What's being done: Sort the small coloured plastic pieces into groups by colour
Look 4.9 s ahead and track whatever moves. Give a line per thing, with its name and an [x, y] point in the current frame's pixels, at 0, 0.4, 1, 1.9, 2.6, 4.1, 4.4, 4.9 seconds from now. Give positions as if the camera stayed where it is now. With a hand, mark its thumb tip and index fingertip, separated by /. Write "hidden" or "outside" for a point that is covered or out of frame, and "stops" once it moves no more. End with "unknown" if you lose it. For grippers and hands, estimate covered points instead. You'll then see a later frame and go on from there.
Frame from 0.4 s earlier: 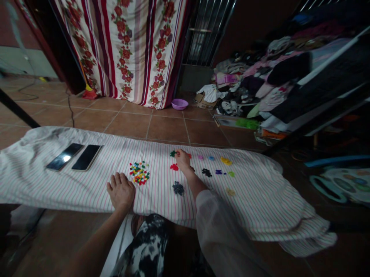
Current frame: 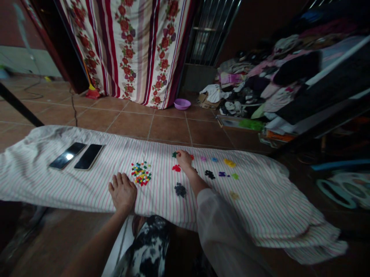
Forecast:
small dark green plastic piece: hidden hidden hidden [150, 173] [160, 164] [179, 156] hidden hidden
right hand: [179, 155]/[176, 153] [179, 155]/[175, 153] [154, 170]/[149, 170] [154, 176]/[150, 175] [161, 166]/[159, 164] [182, 159]/[178, 157] [177, 160]/[174, 158] [152, 180]/[148, 177]

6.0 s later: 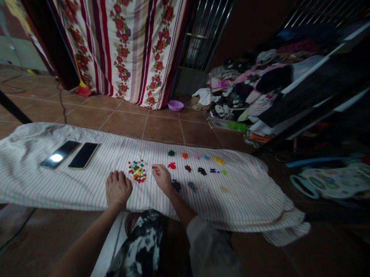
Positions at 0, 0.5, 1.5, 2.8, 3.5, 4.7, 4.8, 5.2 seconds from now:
small dark green plastic piece: [153, 167] [175, 155] [175, 155] hidden hidden hidden hidden hidden
small dark green plastic piece: hidden hidden hidden hidden [143, 163] [172, 151] stops
right hand: [155, 170]/[152, 167] [176, 157]/[174, 155] [177, 156]/[174, 153] [146, 166]/[144, 165] [144, 165]/[142, 164] [175, 152]/[170, 150] [174, 153]/[168, 150] [173, 154]/[166, 150]

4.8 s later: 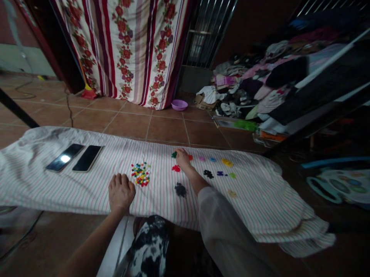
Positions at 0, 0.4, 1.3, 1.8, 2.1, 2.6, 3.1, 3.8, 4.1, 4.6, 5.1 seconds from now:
small red plastic piece: hidden hidden hidden [147, 171] [146, 171] [150, 169] [178, 166] [180, 167] [180, 167] [179, 169] hidden
right hand: [178, 155]/[172, 152] [177, 156]/[170, 151] [150, 173]/[145, 172] [150, 173]/[145, 171] [149, 173]/[145, 172] [152, 171]/[149, 169] [180, 167]/[177, 165] [182, 169]/[178, 166] unknown

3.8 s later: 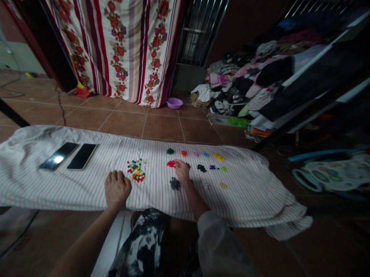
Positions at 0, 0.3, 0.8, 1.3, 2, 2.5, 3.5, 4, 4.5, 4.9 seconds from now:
small dark green plastic piece: hidden hidden hidden hidden [143, 173] [147, 170] [153, 167] [174, 153] stops

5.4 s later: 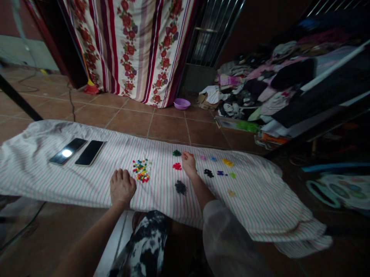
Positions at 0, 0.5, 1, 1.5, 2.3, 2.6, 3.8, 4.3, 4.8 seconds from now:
small lime green plastic piece: hidden hidden hidden [147, 170] [151, 163] [164, 159] hidden [235, 178] [234, 177]
right hand: [182, 157]/[180, 152] [152, 170]/[148, 170] [148, 173]/[145, 171] [148, 173]/[146, 171] [156, 163]/[151, 165] [164, 160]/[162, 160] unknown

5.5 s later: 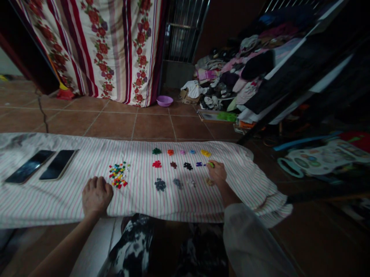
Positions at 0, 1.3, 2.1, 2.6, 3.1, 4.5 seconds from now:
small white plastic piece: hidden hidden hidden hidden [130, 167] [182, 177]
right hand: [208, 165]/[209, 162] [213, 165]/[210, 162] [206, 164]/[203, 160] [162, 164]/[158, 162] [131, 172]/[129, 172] [183, 180]/[181, 178]

